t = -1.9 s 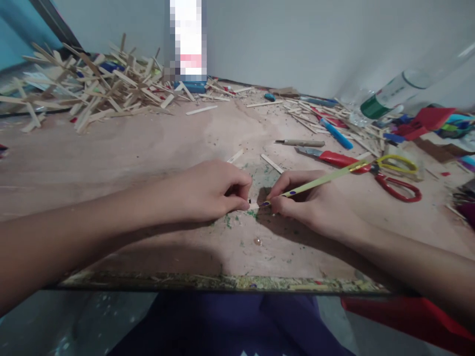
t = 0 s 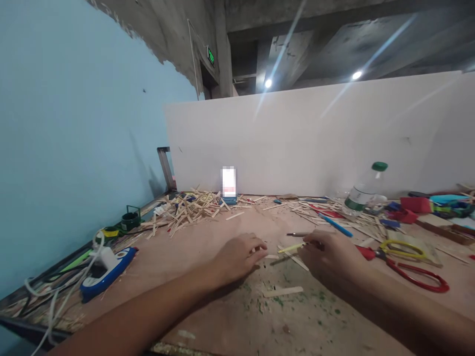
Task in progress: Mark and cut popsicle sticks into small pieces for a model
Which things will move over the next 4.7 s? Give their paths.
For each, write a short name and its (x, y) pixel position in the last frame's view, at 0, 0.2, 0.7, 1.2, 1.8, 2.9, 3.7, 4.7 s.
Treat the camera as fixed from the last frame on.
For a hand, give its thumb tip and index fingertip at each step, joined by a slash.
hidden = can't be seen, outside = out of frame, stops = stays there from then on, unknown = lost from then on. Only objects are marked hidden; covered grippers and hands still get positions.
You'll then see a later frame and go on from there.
yellow pencil: (288, 250) (285, 263) (273, 256) (243, 237) (242, 233) stops
wooden-handled craft knife: (301, 234) (301, 234) (301, 234) (301, 234) (301, 234) (301, 234) (304, 242) (315, 216)
red utility knife: (364, 252) (364, 252) (364, 252) (364, 252) (329, 246) (330, 228) (334, 233) hidden
left hand: (265, 253)/(267, 257) (276, 267)/(277, 271) (268, 264)/(260, 272) (242, 242)/(237, 248) (263, 261)/(261, 262) (259, 259)/(262, 267) (255, 266)/(260, 273) (258, 270)/(261, 280)
right hand: (303, 247)/(304, 253) (300, 255)/(296, 260) (295, 259)/(284, 246) (300, 246)/(296, 244) (336, 245)/(332, 248) (334, 232)/(326, 231) (314, 242)/(310, 246) (316, 228)/(308, 216)

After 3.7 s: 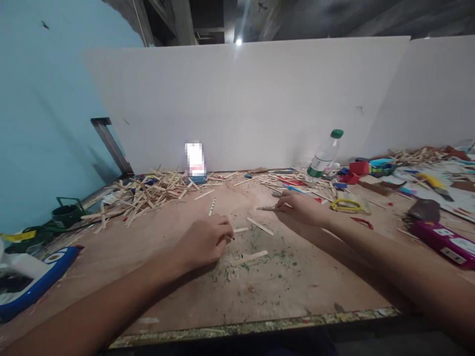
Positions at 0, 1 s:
wooden-handled craft knife: (272, 209) (278, 183)
right hand: (280, 208)/(277, 211) (281, 194)/(274, 185)

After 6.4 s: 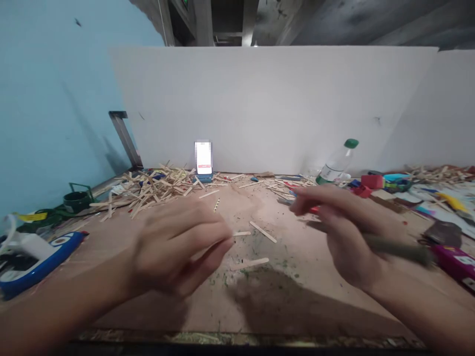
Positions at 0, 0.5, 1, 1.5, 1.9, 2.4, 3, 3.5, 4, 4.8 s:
wooden-handled craft knife: (375, 243) (273, 228) (276, 234) (281, 222) (275, 227) (272, 231) (271, 230) (273, 232) (273, 232) (276, 228)
wooden popsicle stick: (252, 263) (255, 262) (230, 232) (226, 230) stops
wooden popsicle stick: (263, 232) (260, 235) (259, 236) (257, 247) (252, 246) stops
left hand: (231, 236)/(234, 237) (246, 265)/(250, 270) (228, 233)/(225, 239) (243, 258)/(246, 259) (235, 252)/(242, 260) (234, 255)/(242, 261) (234, 255)/(242, 260) (235, 255)/(239, 262) stops
right hand: (317, 200)/(288, 203) (257, 228)/(253, 223) (256, 236)/(254, 239) (258, 227)/(256, 224) (252, 234)/(256, 240) (252, 236)/(256, 244) (252, 237)/(255, 244) (251, 240)/(256, 246) (252, 240)/(257, 246) (254, 235)/(258, 244)

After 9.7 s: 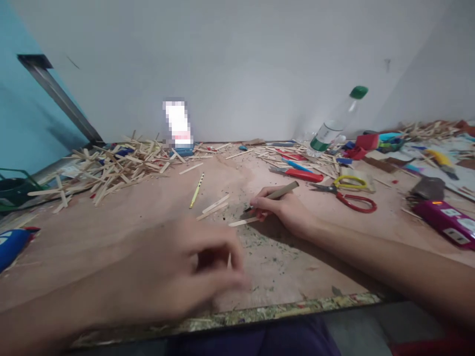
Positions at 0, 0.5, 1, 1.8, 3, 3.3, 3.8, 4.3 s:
wooden-handled craft knife: (275, 195) (270, 198) (269, 209) stops
wooden popsicle stick: (244, 222) (250, 243) (251, 247) (248, 239) stops
left hand: (239, 250)/(233, 255) (230, 230)/(237, 237) (251, 257)/(243, 231) (256, 258)/(244, 215) (256, 255)/(243, 208) (257, 255)/(245, 206) (256, 256)/(245, 211) (256, 255)/(245, 211)
right hand: (247, 202)/(254, 208) (244, 206)/(252, 211) (241, 223)/(249, 227) (241, 220)/(247, 226) (242, 221)/(246, 226) (241, 222)/(247, 227) stops

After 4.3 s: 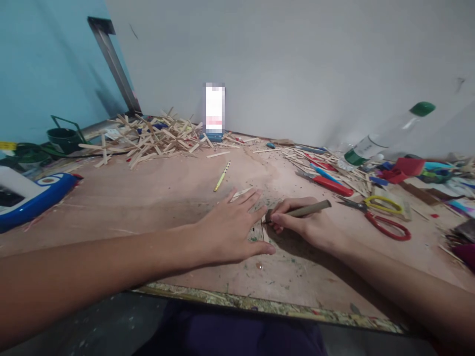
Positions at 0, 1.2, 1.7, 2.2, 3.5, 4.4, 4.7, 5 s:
wooden-handled craft knife: (300, 212) (299, 212) (301, 217) (301, 216) (311, 201) (301, 210) stops
wooden popsicle stick: (265, 232) (265, 232) (265, 232) (265, 231) (260, 209) (267, 224) stops
left hand: (277, 252)/(268, 208) (278, 251)/(267, 207) (277, 252)/(266, 208) (278, 253)/(267, 209) (255, 216)/(254, 218) (252, 219)/(258, 228) (251, 220)/(256, 229) (251, 220)/(253, 230)
right hand: (269, 216)/(274, 226) (269, 218)/(275, 228) (270, 220)/(278, 232) (269, 220)/(278, 233) (281, 204)/(286, 211) (272, 215)/(274, 223) stops

